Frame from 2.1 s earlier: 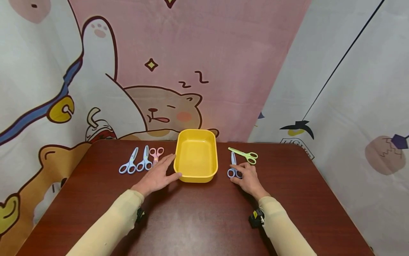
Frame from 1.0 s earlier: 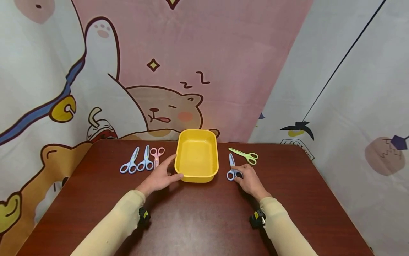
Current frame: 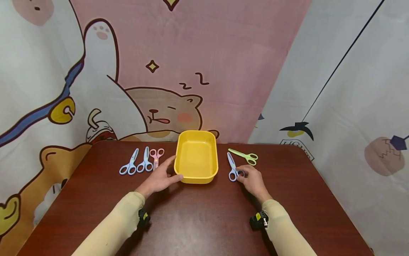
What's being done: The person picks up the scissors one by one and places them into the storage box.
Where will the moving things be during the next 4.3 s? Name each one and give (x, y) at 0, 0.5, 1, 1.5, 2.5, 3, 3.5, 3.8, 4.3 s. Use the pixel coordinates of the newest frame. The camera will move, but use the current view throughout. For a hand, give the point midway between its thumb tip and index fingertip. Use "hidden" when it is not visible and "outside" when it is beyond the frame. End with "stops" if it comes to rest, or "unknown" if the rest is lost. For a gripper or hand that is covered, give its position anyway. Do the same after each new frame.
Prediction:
light blue scissors: (233, 167) (233, 167) (233, 164) (233, 162) (231, 158) (228, 156) (226, 153) (224, 151) (222, 148)
right hand: (241, 174) (241, 174) (240, 174) (239, 172) (238, 169) (235, 167) (233, 164) (231, 162) (228, 158)

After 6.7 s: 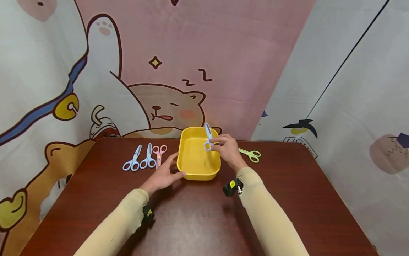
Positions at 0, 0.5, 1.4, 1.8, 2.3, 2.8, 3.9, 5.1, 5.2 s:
light blue scissors: (210, 137) (208, 137) (202, 139) (200, 139) (196, 141) (194, 144) (191, 146) (189, 151) (189, 151)
right hand: (215, 145) (213, 144) (206, 145) (204, 144) (200, 145) (198, 147) (194, 150) (194, 154) (194, 154)

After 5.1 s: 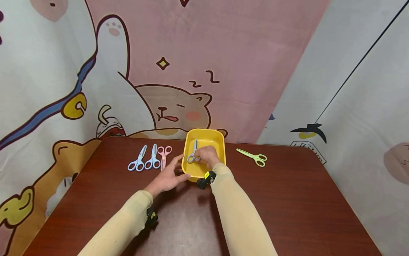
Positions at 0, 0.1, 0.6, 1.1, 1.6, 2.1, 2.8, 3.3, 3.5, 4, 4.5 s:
right hand: (199, 156) (199, 155) (200, 152) (204, 151) (210, 148) (221, 148) (232, 149) (243, 151) (248, 152) (258, 154) (265, 156)

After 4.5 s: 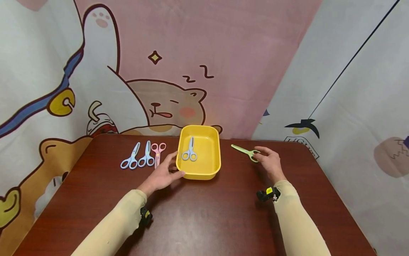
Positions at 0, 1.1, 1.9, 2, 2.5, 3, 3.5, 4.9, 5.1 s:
right hand: (260, 152) (260, 154) (257, 157) (256, 157) (255, 159) (254, 159) (253, 158) (248, 154) (248, 154)

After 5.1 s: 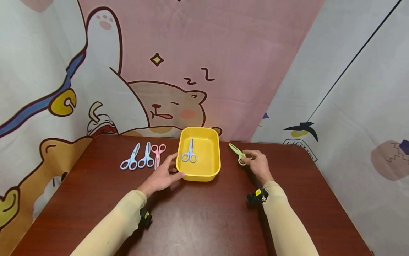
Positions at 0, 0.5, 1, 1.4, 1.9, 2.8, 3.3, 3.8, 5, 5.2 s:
light green scissors: (240, 154) (238, 158) (236, 159) (237, 156) (238, 153) (238, 150) (237, 149) (236, 147) (232, 144) (230, 144)
right hand: (247, 156) (247, 163) (243, 163) (243, 161) (244, 158) (245, 155) (244, 154) (243, 152) (239, 149) (237, 148)

